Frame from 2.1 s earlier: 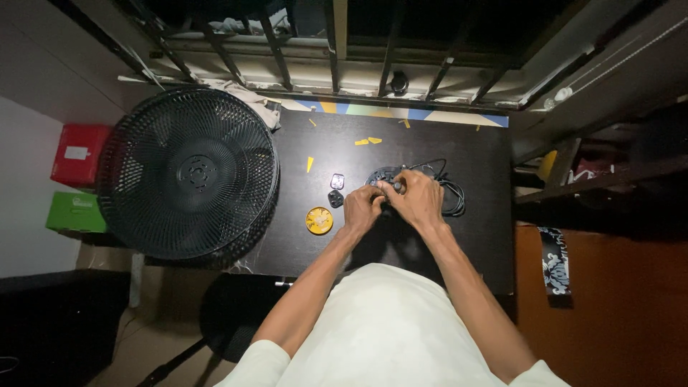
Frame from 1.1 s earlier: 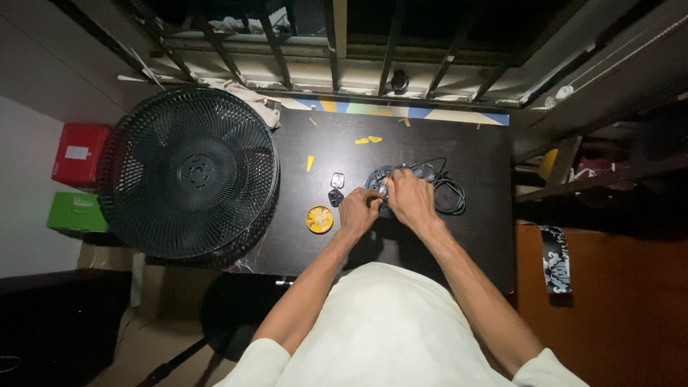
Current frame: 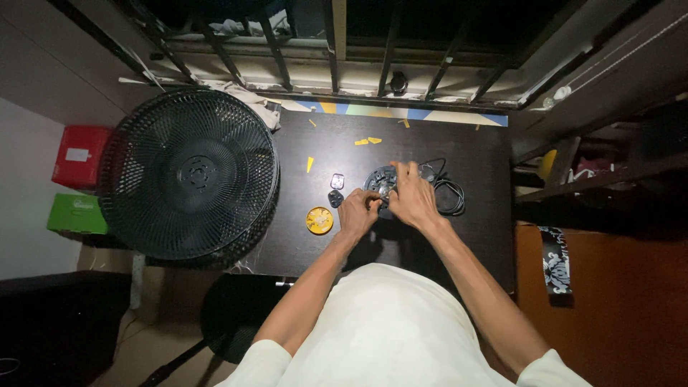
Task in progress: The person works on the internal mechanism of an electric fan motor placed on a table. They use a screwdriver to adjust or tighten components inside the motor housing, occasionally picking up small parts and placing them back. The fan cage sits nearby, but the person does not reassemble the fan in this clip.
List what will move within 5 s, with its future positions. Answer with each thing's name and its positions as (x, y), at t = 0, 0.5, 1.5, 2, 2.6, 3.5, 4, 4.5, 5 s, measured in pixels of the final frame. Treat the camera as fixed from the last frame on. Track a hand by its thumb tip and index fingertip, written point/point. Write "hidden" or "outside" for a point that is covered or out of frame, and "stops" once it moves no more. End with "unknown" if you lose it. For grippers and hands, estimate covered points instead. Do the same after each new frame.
black-handled screwdriver: (390, 188) (388, 184) (394, 189) (392, 187) (393, 187) (392, 189) (398, 190) (415, 194) (444, 219)
left hand: (378, 201)/(376, 195) (380, 202)/(378, 193) (378, 208)/(370, 188) (378, 208)/(371, 190) (378, 209)/(372, 192) (379, 208)/(370, 188) (381, 209)/(358, 201) (381, 210)/(362, 206) (381, 208)/(365, 202)
right hand: (393, 192)/(395, 165) (384, 185)/(393, 174) (396, 195)/(397, 167) (390, 190)/(394, 171) (389, 188)/(402, 170) (391, 195)/(397, 172) (393, 194)/(401, 186) (404, 194)/(406, 192) (446, 209)/(441, 216)

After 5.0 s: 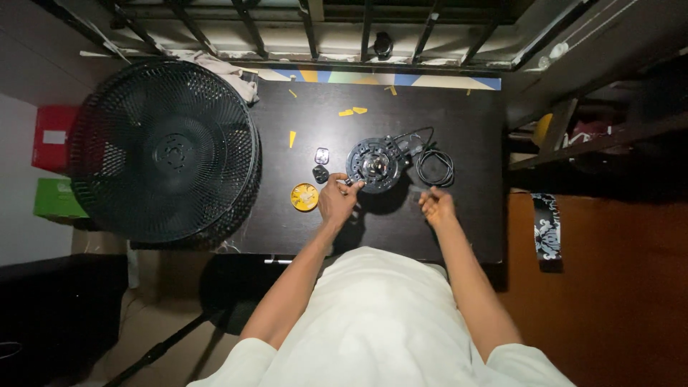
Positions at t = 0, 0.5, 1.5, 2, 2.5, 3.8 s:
round black fan motor: (374, 164) (376, 166) (358, 158) (367, 144) (355, 133) (352, 130)
coiled black power cord: (434, 168) (434, 168) (434, 168) (434, 168) (434, 168) (367, 169)
left hand: (361, 184)/(345, 178) (362, 185)/(345, 176) (335, 163)/(339, 176) (340, 154)/(335, 136) (341, 173)/(337, 163) (341, 153)/(342, 146)
right hand: (431, 182)/(426, 189) (425, 193)/(425, 196) (381, 156)/(388, 145) (381, 161)/(389, 164) (372, 153)/(377, 152) (389, 166)/(381, 164)

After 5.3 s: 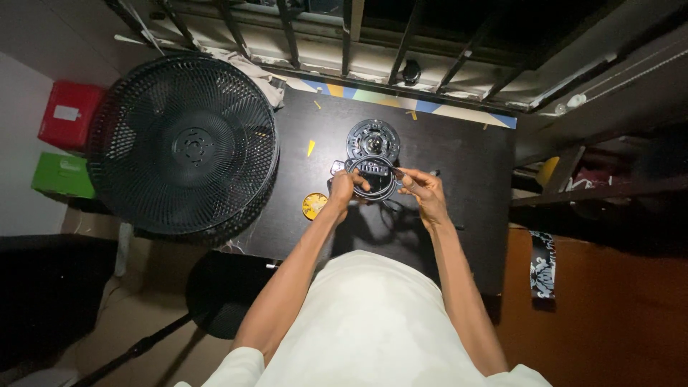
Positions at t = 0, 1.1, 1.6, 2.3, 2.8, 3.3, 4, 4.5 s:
coiled black power cord: (372, 177) (370, 197) (364, 195) (390, 154) (382, 143) (382, 149) (377, 154) (400, 146)
left hand: (360, 179)/(366, 185) (350, 176)/(356, 186) (343, 177)/(358, 184) (368, 171)/(371, 161) (363, 163)/(358, 146) (353, 179)/(352, 171) (366, 185)/(368, 175) (367, 182)/(368, 174)
right hand: (404, 178)/(396, 170) (438, 164)/(425, 184) (403, 177)/(395, 181) (426, 166)/(424, 158) (413, 161)/(412, 152) (432, 176)/(428, 155) (382, 167)/(385, 155) (399, 164)/(405, 157)

